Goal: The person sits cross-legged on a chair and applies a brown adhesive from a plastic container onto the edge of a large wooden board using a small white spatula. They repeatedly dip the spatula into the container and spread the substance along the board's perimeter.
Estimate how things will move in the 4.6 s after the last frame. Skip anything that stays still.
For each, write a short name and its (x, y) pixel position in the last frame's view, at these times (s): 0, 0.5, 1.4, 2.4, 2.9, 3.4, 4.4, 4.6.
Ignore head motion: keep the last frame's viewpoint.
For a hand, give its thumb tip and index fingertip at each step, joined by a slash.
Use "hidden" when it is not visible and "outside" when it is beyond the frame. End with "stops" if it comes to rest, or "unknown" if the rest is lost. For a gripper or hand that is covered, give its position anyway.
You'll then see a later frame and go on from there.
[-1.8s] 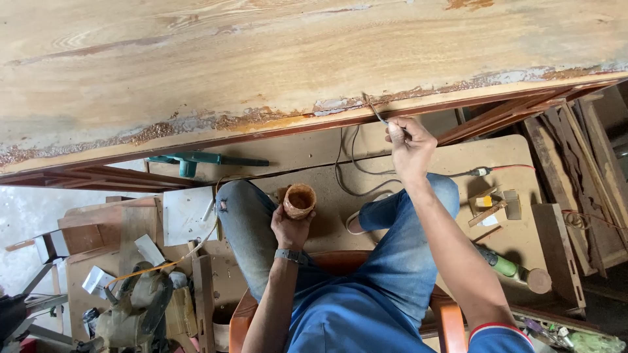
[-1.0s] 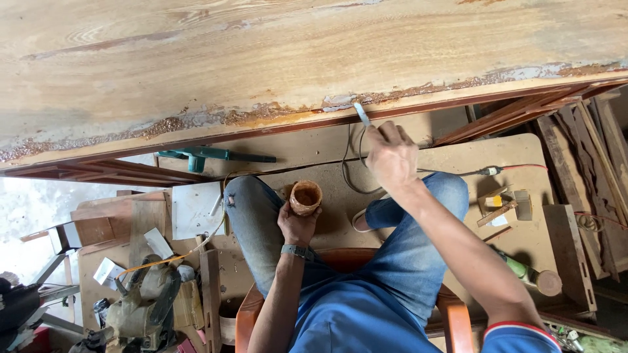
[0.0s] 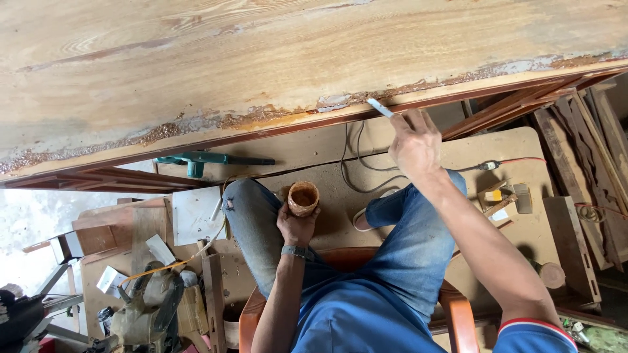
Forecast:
small white spatula: (381, 108) (382, 102) (362, 108) (361, 122) (393, 105) (364, 108) (383, 102) (382, 110)
right hand: (403, 126)/(393, 124) (403, 113)/(397, 103) (373, 129)/(365, 120) (366, 146)/(361, 144) (402, 124)/(397, 120) (377, 124)/(372, 122) (399, 115)/(389, 116) (394, 127)/(387, 127)

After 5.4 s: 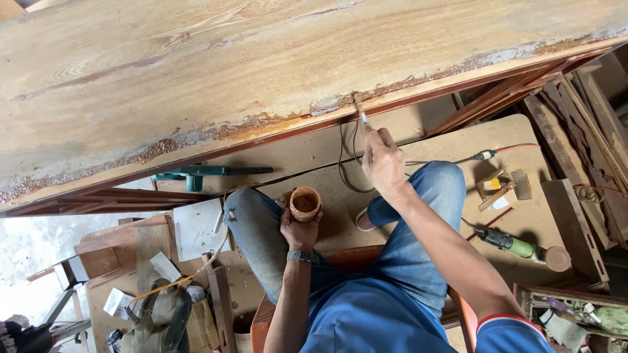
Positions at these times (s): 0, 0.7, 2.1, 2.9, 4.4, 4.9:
brown-stained plastic adhesive container: (304, 204) (302, 203) (345, 154) (355, 143) (344, 138) (396, 138)
small white spatula: (361, 112) (375, 105) (360, 160) hidden (392, 126) (470, 88)
left hand: (287, 206)/(294, 197) (287, 207)/(294, 199) (321, 134)/(339, 125) (339, 123)/(366, 116) (319, 136)/(327, 135) (372, 128)/(377, 126)
right hand: (372, 138)/(362, 131) (390, 125)/(381, 121) (376, 174)/(363, 169) (388, 151)/(370, 167) (416, 128)/(404, 125) (490, 94)/(481, 91)

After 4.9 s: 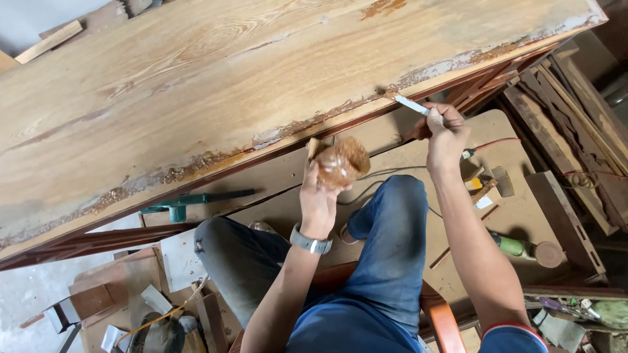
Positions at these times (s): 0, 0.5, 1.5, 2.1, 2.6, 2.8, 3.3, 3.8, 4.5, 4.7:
brown-stained plastic adhesive container: (341, 163) (310, 215) (300, 236) stops
small white spatula: (411, 104) (403, 105) (369, 117) (354, 125) (388, 112) (380, 112) (361, 118) (352, 123) (352, 124) (347, 126)
left hand: (315, 157)/(323, 152) (290, 214)/(292, 207) (283, 231)/(290, 231) stops
right hand: (431, 109)/(422, 106) (413, 123)/(406, 112) (374, 146)/(369, 135) (367, 152)/(360, 141) (396, 129)/(394, 117) (392, 131)/(389, 118) (371, 140)/(364, 130) (373, 143)/(364, 135) (371, 142)/(361, 135) (364, 149)/(352, 143)

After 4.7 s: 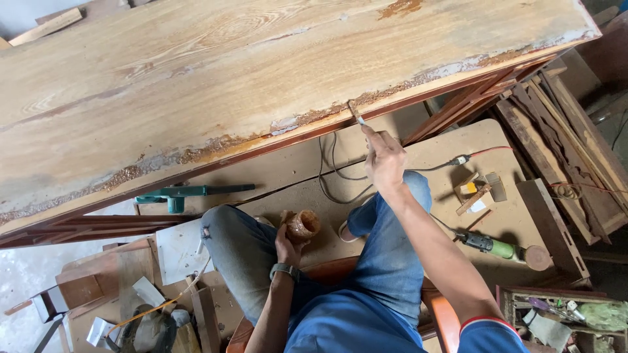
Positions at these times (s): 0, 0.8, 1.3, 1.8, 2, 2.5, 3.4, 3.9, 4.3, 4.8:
brown-stained plastic adhesive container: (303, 226) (303, 226) (304, 225) (303, 224) (303, 224) (298, 226) (301, 225) (327, 191) (314, 199) (354, 163)
small white spatula: (357, 115) (367, 116) (355, 116) (351, 113) (360, 114) (405, 98) (479, 76) (471, 96) (466, 83) (377, 165)
left hand: (286, 221)/(291, 222) (286, 221)/(291, 221) (287, 220)/(292, 219) (286, 220)/(293, 220) (286, 221)/(293, 220) (284, 222)/(289, 223) (284, 222)/(291, 218) (306, 188)/(318, 176) (294, 196)/(304, 183) (333, 152)/(340, 147)
right hand: (372, 137)/(361, 131) (385, 126)/(378, 118) (366, 137)/(359, 129) (368, 136)/(359, 126) (378, 138)/(365, 129) (419, 117)/(410, 108) (490, 102)/(480, 88) (475, 124)/(468, 108) (481, 108)/(470, 90) (400, 169)/(386, 167)

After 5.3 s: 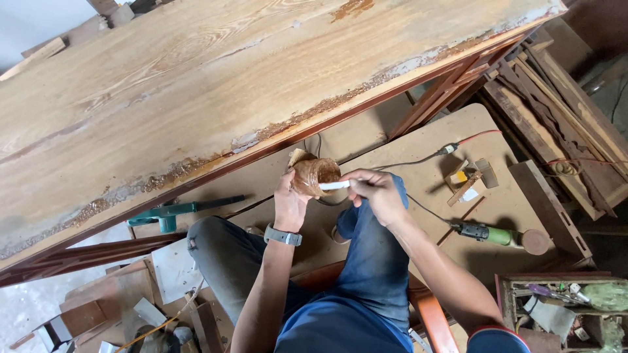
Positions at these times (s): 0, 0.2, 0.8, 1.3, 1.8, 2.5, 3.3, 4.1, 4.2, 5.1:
brown-stained plastic adhesive container: (315, 176) (319, 166) (324, 185) (305, 204) (299, 215) (296, 217) (291, 224) (288, 226) stops
small white spatula: (335, 185) (345, 166) (399, 90) (387, 98) (406, 88) (374, 97) (371, 103) (370, 103) (368, 105) (377, 97)
left hand: (294, 170)/(300, 166) (296, 163)/(305, 160) (301, 183)/(309, 181) (284, 204)/(293, 203) (278, 216)/(287, 214) (276, 220)/(286, 216) (271, 227)/(280, 224) (269, 229)/(278, 224) stops
right hand: (352, 183)/(342, 182) (369, 166)/(360, 163) (415, 104)/(407, 97) (405, 119)/(390, 114) (422, 100)/(413, 93) (388, 118)/(377, 113) (387, 122)/(374, 117) (385, 120)/(374, 117) (383, 121)/(372, 121) (389, 119)/(381, 111)

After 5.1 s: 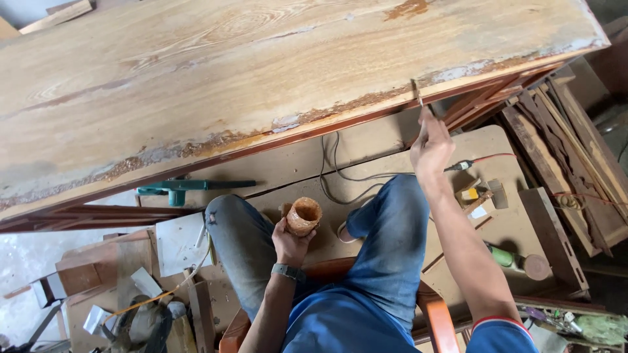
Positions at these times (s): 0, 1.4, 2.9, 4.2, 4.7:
brown-stained plastic adhesive container: (302, 216) (255, 184) (318, 161) (280, 204) (280, 205)
small white spatula: (419, 97) hidden (353, 124) (327, 125) (353, 122)
left hand: (284, 218)/(294, 214) (230, 172)/(239, 159) (290, 165)/(297, 157) (261, 205)/(270, 203) (261, 206)/(270, 203)
right hand: (427, 120)/(420, 111) (284, 197)/(256, 198) (369, 135)/(363, 129) (342, 147)/(333, 143) (372, 143)/(359, 137)

